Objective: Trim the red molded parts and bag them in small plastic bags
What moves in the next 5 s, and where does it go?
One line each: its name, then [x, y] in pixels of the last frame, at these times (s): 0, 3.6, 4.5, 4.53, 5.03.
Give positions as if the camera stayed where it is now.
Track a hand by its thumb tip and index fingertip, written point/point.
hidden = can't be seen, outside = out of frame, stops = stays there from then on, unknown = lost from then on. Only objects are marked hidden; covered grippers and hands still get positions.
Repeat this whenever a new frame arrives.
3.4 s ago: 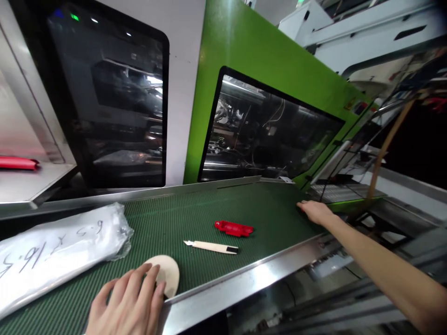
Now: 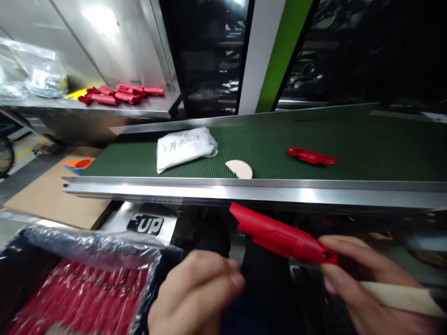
red molded plastic part: [283, 236] [231, 259] [238, 284] stops
cream-handled trimming knife: [398, 297] [346, 253] [261, 236] stops
left hand: [206, 248]/[222, 269] [223, 227]/[246, 215] [235, 244]/[248, 241] stops
right hand: [327, 267]/[322, 247] [354, 264]/[346, 237] [284, 255]/[262, 236] stops

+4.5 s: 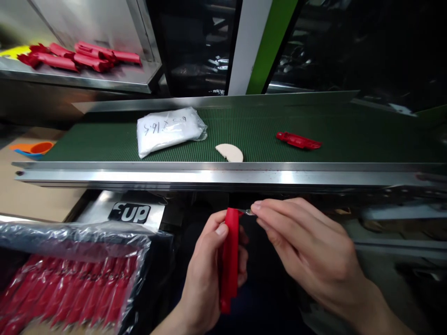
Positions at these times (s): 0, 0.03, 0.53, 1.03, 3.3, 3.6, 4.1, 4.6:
red molded plastic part: [230, 259] [230, 259] [230, 261] [233, 261] [257, 242] [269, 246] [260, 250] [262, 251]
cream-handled trimming knife: [253, 212] [252, 212] [251, 214] [251, 215] [319, 223] [324, 210] [299, 226] [298, 229]
left hand: [226, 223]/[238, 220] [226, 224]/[238, 220] [227, 226]/[239, 222] [227, 224]/[241, 225] [285, 236]/[255, 217] [289, 248]/[274, 230] [268, 238]/[272, 223] [270, 238]/[275, 224]
right hand: [272, 229]/[253, 213] [272, 229]/[253, 214] [270, 231]/[252, 215] [272, 232]/[253, 218] [309, 233]/[292, 218] [312, 221]/[302, 203] [294, 238]/[278, 221] [295, 241]/[280, 223]

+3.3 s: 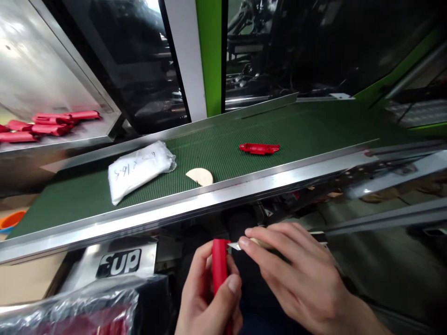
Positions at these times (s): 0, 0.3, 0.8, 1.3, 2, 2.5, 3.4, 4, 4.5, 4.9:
red molded plastic part: [221, 279] [228, 283] [221, 293] [223, 293] [226, 312] [222, 325] [214, 291] [210, 250] [211, 224] [202, 155]
cream-handled trimming knife: [269, 244] [276, 226] [257, 250] [257, 253] [263, 247] [268, 242] [250, 277] [241, 288] [245, 253] [257, 210]
left hand: [241, 268]/[223, 247] [242, 283]/[237, 260] [225, 276]/[234, 252] [226, 275]/[236, 253] [218, 277]/[254, 274] [212, 277]/[246, 299] [206, 247]/[229, 238] [194, 219]/[212, 209] [197, 198]/[213, 188] [201, 138]/[198, 132]
right hand: [264, 257]/[245, 246] [272, 238]/[254, 226] [257, 262]/[236, 251] [258, 265]/[238, 253] [270, 260]/[249, 249] [271, 269]/[242, 265] [273, 286]/[248, 278] [253, 294]/[230, 292] [263, 261]/[241, 259] [256, 192]/[248, 194]

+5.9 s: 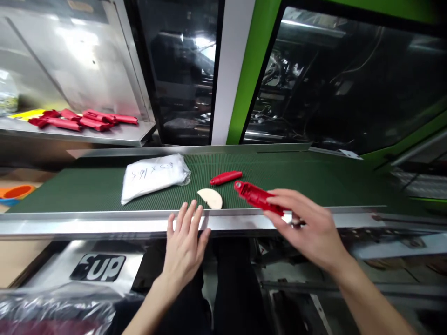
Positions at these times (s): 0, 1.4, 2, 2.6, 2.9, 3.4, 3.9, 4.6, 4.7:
red molded plastic part: [259, 198] outside outside outside [187, 329] outside outside outside outside
cream-handled trimming knife: [296, 221] [204, 291] [207, 295] outside outside [225, 316] [236, 301] [232, 310] [233, 309]
left hand: [204, 228]/[202, 207] [183, 315]/[197, 298] [186, 318]/[199, 303] [181, 305]/[194, 290] [180, 291]/[192, 278] [194, 313]/[191, 285] outside/[199, 308] outside outside
right hand: [271, 212]/[266, 201] [225, 309]/[200, 294] [228, 313]/[204, 300] outside outside outside/[218, 325] [236, 318]/[210, 304] [236, 327]/[208, 317] [237, 327]/[209, 317]

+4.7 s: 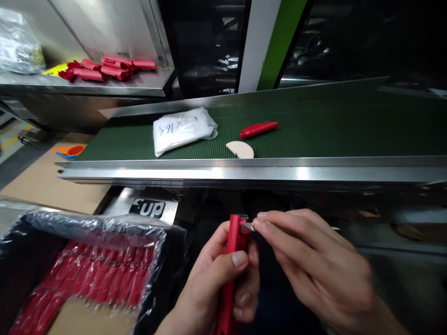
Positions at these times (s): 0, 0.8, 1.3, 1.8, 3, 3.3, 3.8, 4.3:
red molded plastic part: [231, 273] [232, 278] [233, 278] [235, 281] [170, 229] [162, 223] [152, 221] [151, 232]
cream-handled trimming knife: [279, 227] [289, 227] [289, 228] [298, 230] hidden hidden hidden hidden
left hand: [248, 251]/[252, 250] [235, 251]/[251, 246] [236, 252]/[255, 247] [236, 247]/[252, 244] unknown
right hand: [281, 241]/[256, 229] [282, 239]/[257, 233] [283, 242]/[259, 233] [300, 247]/[269, 236] [193, 137]/[196, 134] [198, 136]/[201, 135] stops

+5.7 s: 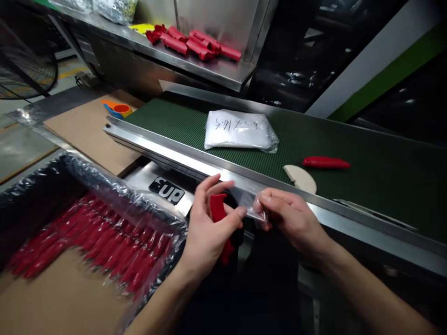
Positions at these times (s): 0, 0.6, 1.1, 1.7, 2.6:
red molded plastic part: [221, 226] [211, 249] [231, 255] [245, 253] [248, 262]
small clear plastic bag: [248, 204] [243, 237] [248, 240] [250, 237] [237, 249]
left hand: [245, 205]/[224, 181] [228, 225]/[218, 225] [252, 248]/[240, 243] [239, 256]/[242, 225] [227, 245]/[232, 249]
right hand: [258, 197]/[256, 214] [253, 223]/[248, 228] [251, 247]/[249, 253] [254, 265]/[246, 259] [275, 286]/[261, 277]

